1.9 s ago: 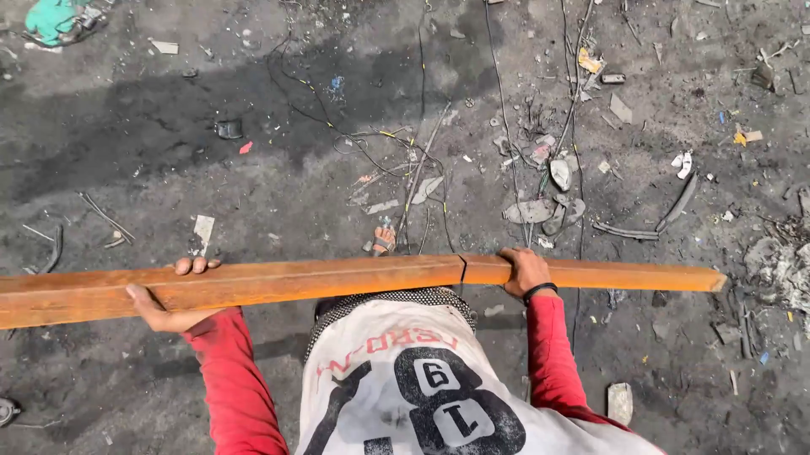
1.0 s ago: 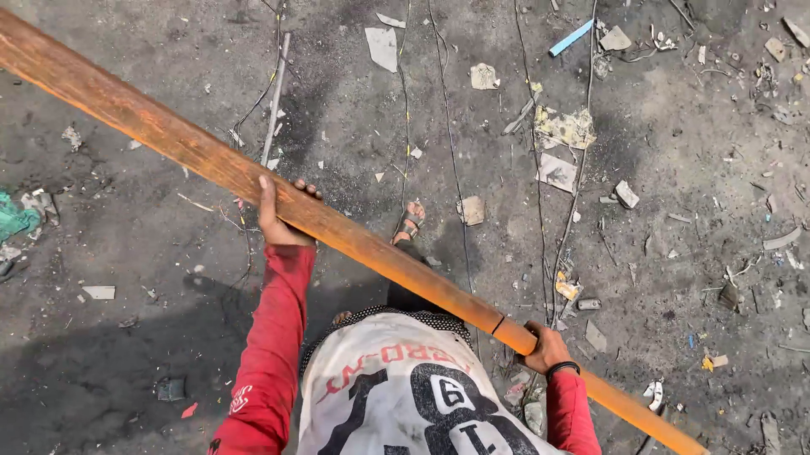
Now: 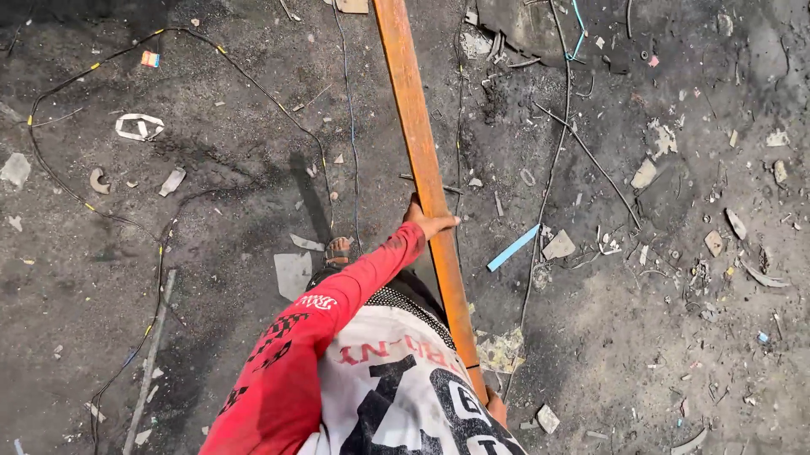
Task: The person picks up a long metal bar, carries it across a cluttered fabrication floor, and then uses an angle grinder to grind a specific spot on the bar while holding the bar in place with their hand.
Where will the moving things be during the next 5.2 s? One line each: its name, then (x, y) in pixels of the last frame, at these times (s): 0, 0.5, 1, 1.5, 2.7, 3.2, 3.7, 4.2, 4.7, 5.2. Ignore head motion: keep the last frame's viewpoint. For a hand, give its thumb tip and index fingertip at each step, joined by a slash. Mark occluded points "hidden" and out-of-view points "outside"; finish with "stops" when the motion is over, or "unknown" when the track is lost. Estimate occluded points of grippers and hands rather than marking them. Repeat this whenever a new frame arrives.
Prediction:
long rusty orange metal bar: (430, 196) outside outside outside outside outside outside stops
left hand: (454, 217)/(433, 197) outside outside outside outside outside outside outside outside outside
right hand: (463, 387)/(478, 374) (509, 104)/(516, 106) outside outside outside outside outside outside outside outside

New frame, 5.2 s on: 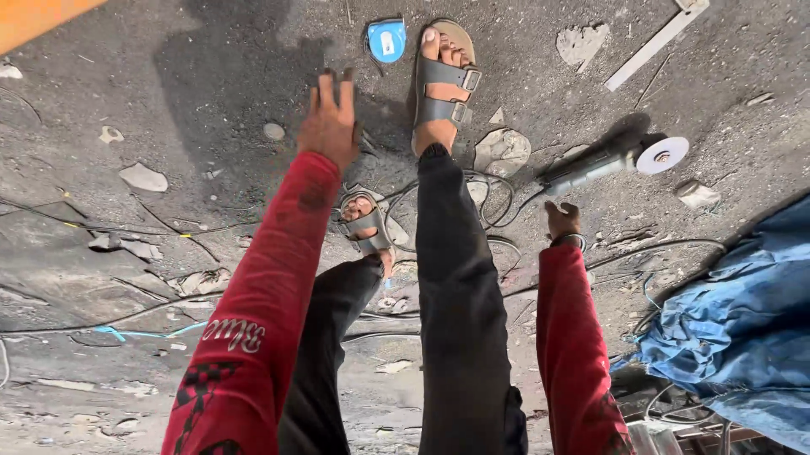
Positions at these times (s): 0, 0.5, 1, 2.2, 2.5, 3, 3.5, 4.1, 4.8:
long rusty orange metal bar: (38, 18) (38, 18) (38, 18) (38, 18) (38, 18) (38, 18) (38, 18) outside outside
gray-green angle grinder: (607, 164) (612, 164) (620, 168) (439, 16) (484, 37) (496, 47) outside outside outside
blue tape measure: (386, 40) (429, 38) outside outside stops
left hand: (356, 125)/(348, 76) (429, 75)/(431, 21) outside (453, 148)/(461, 70) (434, 151)/(453, 65) (437, 137)/(436, 106) (394, 81)/(386, 38) outside outside
right hand: (545, 198)/(562, 201) (598, 139)/(609, 159) (606, 120)/(631, 133) (437, 61)/(425, 27) (468, 62)/(460, 27) (480, 62)/(482, 34) (505, 31)/outside (448, 6)/outside (449, 13)/outside

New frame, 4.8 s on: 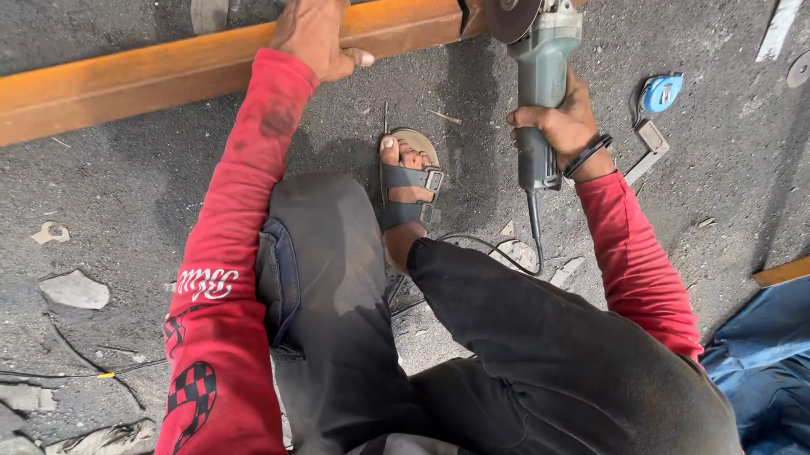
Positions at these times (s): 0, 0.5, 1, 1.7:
long rusty orange metal bar: (373, 30) (256, 54) (249, 74) (234, 76)
gray-green angle grinder: (542, 76) (530, 102) (528, 116) (524, 117)
left hand: (368, 59)/(340, 13) (365, 63)/(340, 29) (360, 74)/(353, 52) (361, 71)/(347, 74)
right hand: (517, 116)/(534, 63) (506, 135)/(527, 87) (505, 146)/(524, 98) (495, 145)/(527, 88)

